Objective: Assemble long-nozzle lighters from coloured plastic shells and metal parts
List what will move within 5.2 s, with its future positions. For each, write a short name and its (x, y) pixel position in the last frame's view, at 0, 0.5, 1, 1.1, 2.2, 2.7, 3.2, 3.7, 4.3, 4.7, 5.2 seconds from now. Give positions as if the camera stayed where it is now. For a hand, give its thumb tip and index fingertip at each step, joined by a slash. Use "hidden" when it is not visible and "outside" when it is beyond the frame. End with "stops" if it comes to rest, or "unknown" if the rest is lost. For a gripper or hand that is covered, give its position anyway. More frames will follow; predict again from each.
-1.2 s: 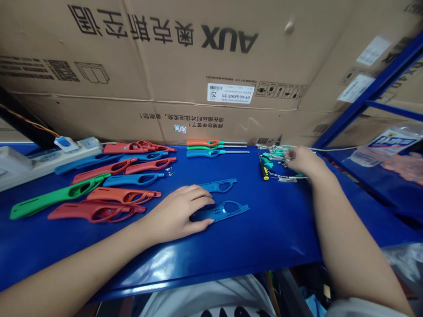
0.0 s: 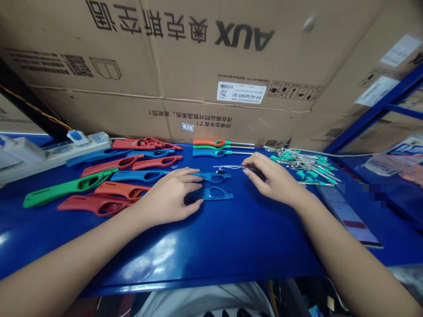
metal nozzle tube with white wires and green tip: (243, 166) (238, 174) (234, 197) (235, 196) (233, 191) (233, 192) (232, 191) (231, 191) (231, 193) stops
left hand: (202, 199)/(205, 190) (211, 196)/(211, 194) (206, 188)/(207, 191) (206, 189)/(208, 193) (202, 188)/(208, 188) (203, 189)/(208, 190) (203, 189)/(207, 190) (203, 188)/(207, 190) (202, 187)/(206, 188) (203, 187)/(208, 187) (203, 194)/(211, 189)
right hand: (247, 172)/(243, 170) (240, 180)/(236, 177) (234, 200)/(231, 201) (235, 198)/(234, 198) (234, 191)/(231, 192) (234, 193)/(231, 194) (232, 192)/(230, 194) (231, 192)/(230, 194) (230, 195)/(231, 197) (232, 195)/(234, 199) (235, 195)/(239, 201)

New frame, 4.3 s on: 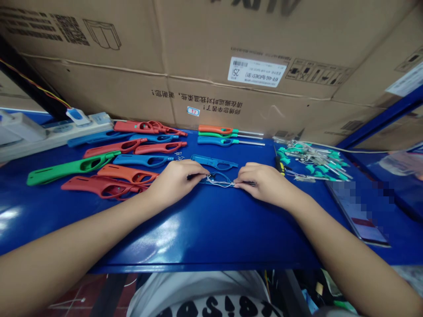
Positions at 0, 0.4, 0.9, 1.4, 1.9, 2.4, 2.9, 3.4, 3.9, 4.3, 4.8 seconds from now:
blue lighter shell half (base): (208, 179) (208, 178) (208, 182) (214, 186) (217, 193) (219, 192) (219, 193) (216, 193) stops
metal nozzle tube with white wires and green tip: (237, 183) (238, 184) (239, 185) (243, 188) (237, 193) (236, 194) (251, 192) (249, 193) (246, 193) stops
left hand: (206, 175)/(211, 176) (208, 175)/(213, 175) (208, 182)/(216, 178) (209, 192)/(220, 179) (215, 198)/(225, 184) (215, 199)/(227, 184) (212, 197)/(224, 184) (211, 195)/(221, 183) stops
right hand: (236, 185)/(236, 188) (237, 185)/(239, 190) (240, 185)/(244, 191) (242, 189)/(238, 187) (230, 189)/(230, 191) (235, 187)/(234, 192) (260, 191)/(258, 194) (257, 192)/(258, 195) (247, 195)/(256, 197) (247, 194)/(259, 200) (260, 198)/(256, 207)

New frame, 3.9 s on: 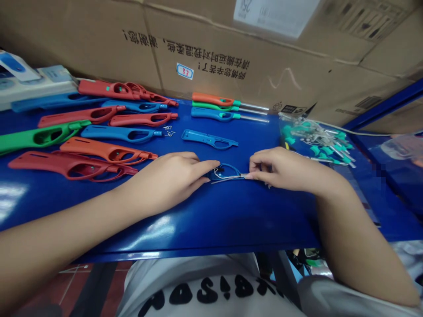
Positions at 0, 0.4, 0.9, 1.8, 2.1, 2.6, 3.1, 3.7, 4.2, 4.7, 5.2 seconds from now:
left hand: (205, 177)/(218, 164) (206, 176)/(219, 167) (205, 174)/(218, 165) (207, 176)/(216, 162) (207, 176)/(216, 163) (206, 175)/(220, 173) (202, 176)/(216, 175) (206, 176)/(218, 173) (203, 175)/(207, 175) (203, 174)/(207, 168) (203, 176)/(209, 170)
right hand: (246, 178)/(256, 179) (246, 176)/(259, 183) (261, 181)/(255, 190) (239, 175)/(250, 174) (239, 176)/(246, 175) (235, 180)/(231, 177) (232, 175)/(231, 176) (232, 172)/(229, 174) (230, 171)/(228, 172) (225, 168)/(223, 169) (224, 166)/(222, 169)

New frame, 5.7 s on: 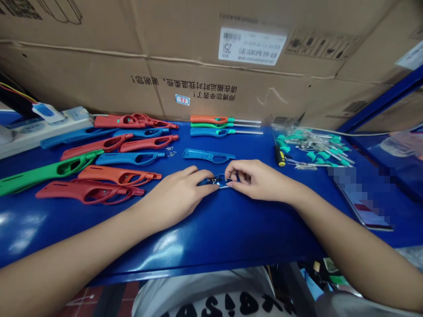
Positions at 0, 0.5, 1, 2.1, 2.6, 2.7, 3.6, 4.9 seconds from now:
right hand: (231, 184)/(228, 182) (231, 185)/(231, 187) (232, 183)/(232, 186) (228, 185)/(233, 186) stops

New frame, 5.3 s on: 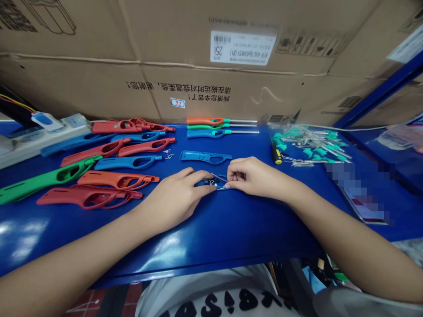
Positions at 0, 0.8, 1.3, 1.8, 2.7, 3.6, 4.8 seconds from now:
blue lighter shell half (base): (207, 183) (207, 181) (206, 181) (207, 181) (209, 181) (202, 183) (199, 188)
small green plastic trigger: hidden hidden hidden hidden (248, 159) (224, 178) (216, 184)
left hand: (202, 191)/(217, 189) (201, 189)/(216, 186) (201, 189)/(216, 187) (200, 189)/(215, 187) (202, 190)/(212, 186) (203, 189)/(209, 179) (205, 193)/(212, 184)
right hand: (226, 186)/(233, 185) (230, 191)/(228, 190) (233, 192)/(229, 192) (286, 147)/(281, 145) (254, 150)/(254, 151) (235, 177)/(235, 179) (225, 185)/(227, 190)

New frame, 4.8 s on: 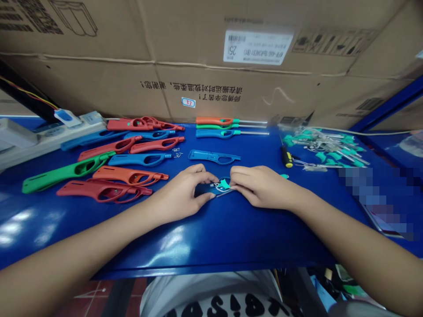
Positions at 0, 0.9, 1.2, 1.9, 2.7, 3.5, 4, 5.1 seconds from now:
blue lighter shell half (base): (208, 188) (209, 188) (213, 184) (212, 184) (213, 183) (213, 183) (216, 181) (210, 184)
left hand: (213, 193)/(220, 185) (214, 193)/(217, 184) (213, 192)/(214, 185) (211, 191)/(213, 187) (210, 190)/(215, 185) (208, 188)/(214, 178) (208, 187)/(219, 179) (219, 189)/(224, 165)
right hand: (233, 186)/(235, 191) (237, 189)/(235, 191) (241, 175)/(234, 173) (231, 184)/(235, 186) (244, 156)/(240, 157) (304, 148)/(304, 141) (302, 146)/(299, 140) (246, 158)/(250, 153)

